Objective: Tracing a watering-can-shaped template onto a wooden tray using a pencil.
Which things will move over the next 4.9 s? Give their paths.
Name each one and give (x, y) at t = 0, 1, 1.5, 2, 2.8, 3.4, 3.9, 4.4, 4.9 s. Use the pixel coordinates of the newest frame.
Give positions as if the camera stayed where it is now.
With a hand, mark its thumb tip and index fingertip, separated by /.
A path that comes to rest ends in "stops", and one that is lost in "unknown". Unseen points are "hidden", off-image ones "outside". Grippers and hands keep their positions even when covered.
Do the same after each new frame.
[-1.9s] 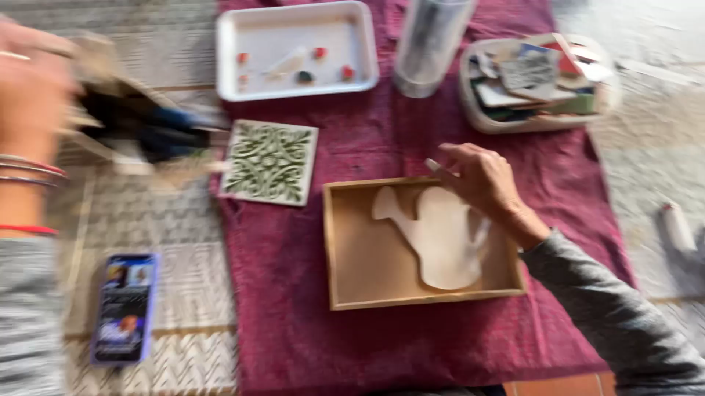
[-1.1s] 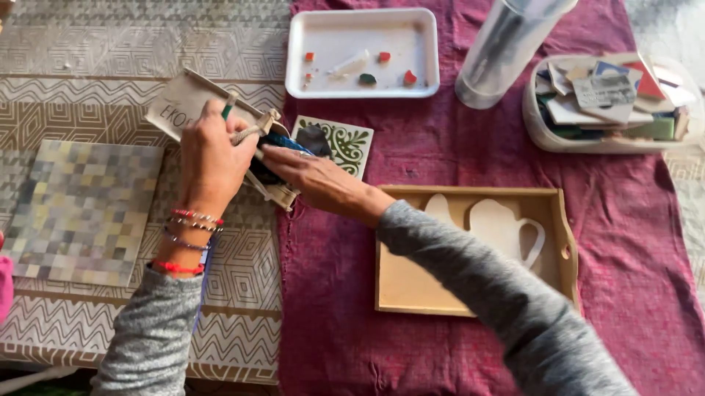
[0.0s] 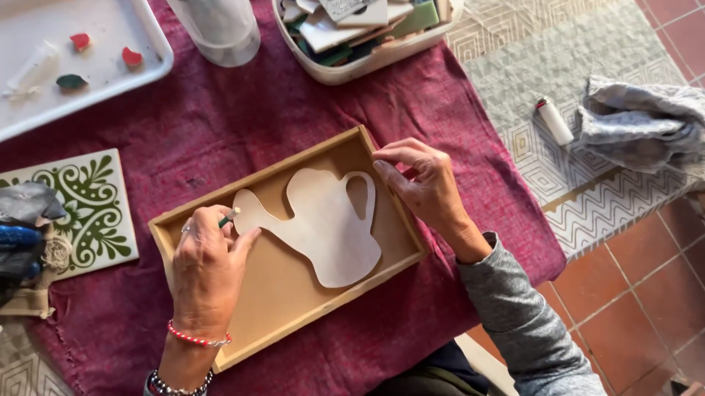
watering-can-shaped template: (328, 229) (330, 225) (324, 229) (306, 242) (306, 247) (301, 248) (296, 257) stops
green pencil: (226, 219) (236, 227) (228, 227) (216, 225) (206, 227) (188, 229) (260, 199) (249, 197) (242, 202)
left hand: (255, 235)/(229, 215) (249, 228)/(234, 216) (246, 233)/(229, 220) (224, 240)/(208, 233) (225, 243)/(199, 243) (213, 245)/(186, 247) (252, 236)/(256, 194) (308, 281)/(267, 260) (296, 286)/(279, 256)
right hand: (377, 168)/(373, 159) (383, 212)/(364, 171) (378, 217)/(356, 173) (368, 228)/(348, 190) (362, 226)/(340, 194) (366, 230)/(342, 189) (246, 219)/(221, 200) (254, 199)/(244, 195) (250, 207)/(236, 200)

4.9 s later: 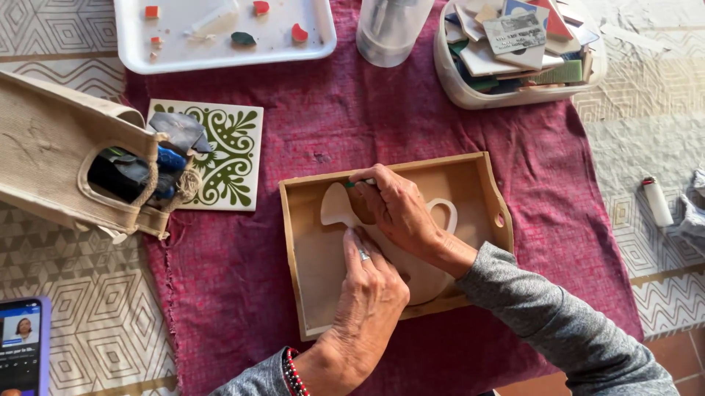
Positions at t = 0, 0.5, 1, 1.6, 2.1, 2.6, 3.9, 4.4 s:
green pencil: (359, 184) (360, 198) (378, 210) (379, 186) (393, 173) (418, 172) (450, 192) (471, 199)
left hand: (375, 276)/(368, 244) (375, 273)/(366, 264) (378, 273)/(367, 247) (388, 272)/(368, 252) (401, 273)/(367, 239) (386, 274)/(368, 237) (374, 274)/(374, 234) (375, 271)/(375, 236)
right hand: (363, 190)/(355, 181) (359, 199)/(364, 197) (377, 210)/(384, 210) (375, 185)/(389, 187) (392, 174)/(402, 173) (419, 172)/(421, 177) (450, 191)/(455, 197) (471, 197)/(476, 202)

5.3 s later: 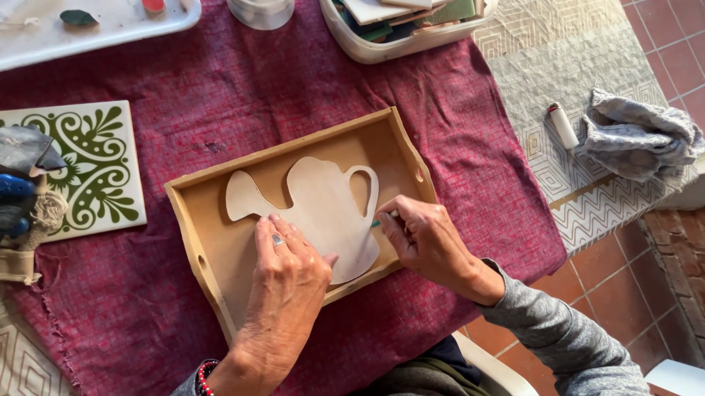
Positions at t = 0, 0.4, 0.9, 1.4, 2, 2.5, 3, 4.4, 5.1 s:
green pencil: (383, 219) (384, 235) (377, 260) (370, 265) (375, 229) (405, 203) (382, 230) (336, 293) (347, 277)
left hand: (328, 256)/(284, 219) (328, 258)/(281, 218) (322, 261)/(283, 222) (278, 258)/(276, 264) (292, 273)/(286, 232) (288, 273)/(284, 240) (272, 261)/(275, 235) (270, 241)/(267, 229) (270, 251)/(272, 223)
right hand: (384, 223)/(383, 221) (386, 239)/(384, 237) (376, 267)/(374, 264) (369, 274)/(371, 271) (378, 229)/(368, 234) (379, 243)/(376, 218) (390, 250)/(373, 220) (338, 296)/(338, 295) (348, 281)/(349, 283)

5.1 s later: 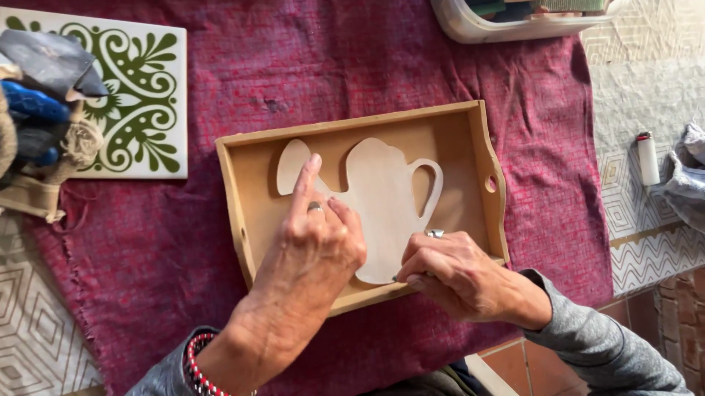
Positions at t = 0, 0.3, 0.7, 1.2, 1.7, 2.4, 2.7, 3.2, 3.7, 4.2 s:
green pencil: (405, 276) (417, 234) (346, 207) (306, 265) (315, 273) (297, 246) (287, 230) (277, 225) (249, 211) (251, 177)
left hand: (319, 225)/(328, 194) (341, 257)/(341, 213) (346, 244)/(334, 222) (419, 263)/(422, 243) (418, 255)/(417, 246) (403, 237)/(396, 248) (381, 251)/(388, 266) (382, 247)/(384, 261) (386, 242)/(367, 232) (377, 239)/(355, 216)
right hand: (406, 281)/(407, 283) (424, 242)/(417, 234) (359, 217)/(340, 209) (305, 269)/(317, 265) (318, 278)/(340, 266) (312, 254)/(315, 245) (305, 232)/(289, 225) (292, 226)/(274, 221) (263, 212)/(249, 208) (262, 178)/(251, 172)

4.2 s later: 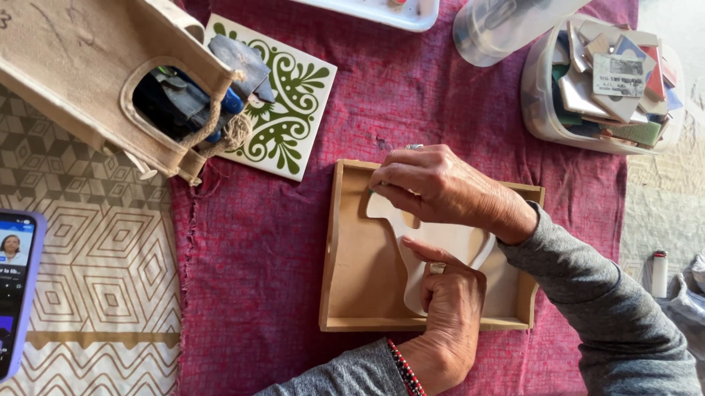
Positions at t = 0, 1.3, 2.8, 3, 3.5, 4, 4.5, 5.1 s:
watering-can-shaped template: (436, 240) (436, 240) outside outside outside (438, 224) (423, 260) (413, 252)
green pencil: (374, 187) (520, 208) (638, 277) (589, 257) (572, 280) (587, 276) (543, 269) (541, 262)
left hand: (434, 272)/(419, 246) (436, 275)/(430, 247) outside outside outside (420, 168)/(425, 171) (394, 236)/(394, 219) (365, 237)/(384, 213)
right hand: (382, 191)/(378, 184) (516, 241)/(510, 227) (611, 307)/(642, 292) (584, 286)/(602, 264) (569, 280)/(585, 278) (585, 283)/(588, 268) (488, 281)/(511, 261) (483, 275)/(508, 255)

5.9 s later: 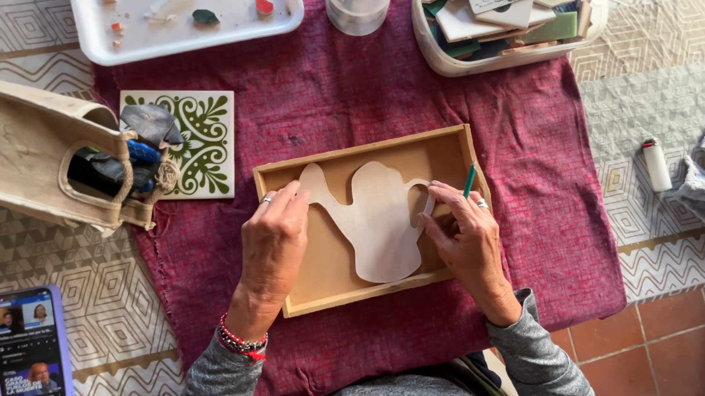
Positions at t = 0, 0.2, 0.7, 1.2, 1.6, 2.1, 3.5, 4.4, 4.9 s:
green pencil: (468, 185) (470, 184) (466, 183) (471, 171) (476, 171) (472, 171) (472, 173) (482, 209) (441, 191)
left hand: (303, 200)/(310, 191) (303, 204)/(309, 191) (307, 209)/(306, 184) (320, 206)/(308, 182) (321, 207)/(313, 190) (317, 209)/(311, 188) (297, 204)/(308, 185) (391, 276)/(391, 229) (394, 259)/(385, 232)
right hand: (419, 215)/(431, 190) (421, 215)/(431, 190) (415, 216)/(428, 186) (422, 209)/(434, 179) (427, 199)/(437, 176) (427, 199)/(433, 177) (428, 201)/(433, 182) (472, 218)/(475, 183) (437, 196)/(435, 190)

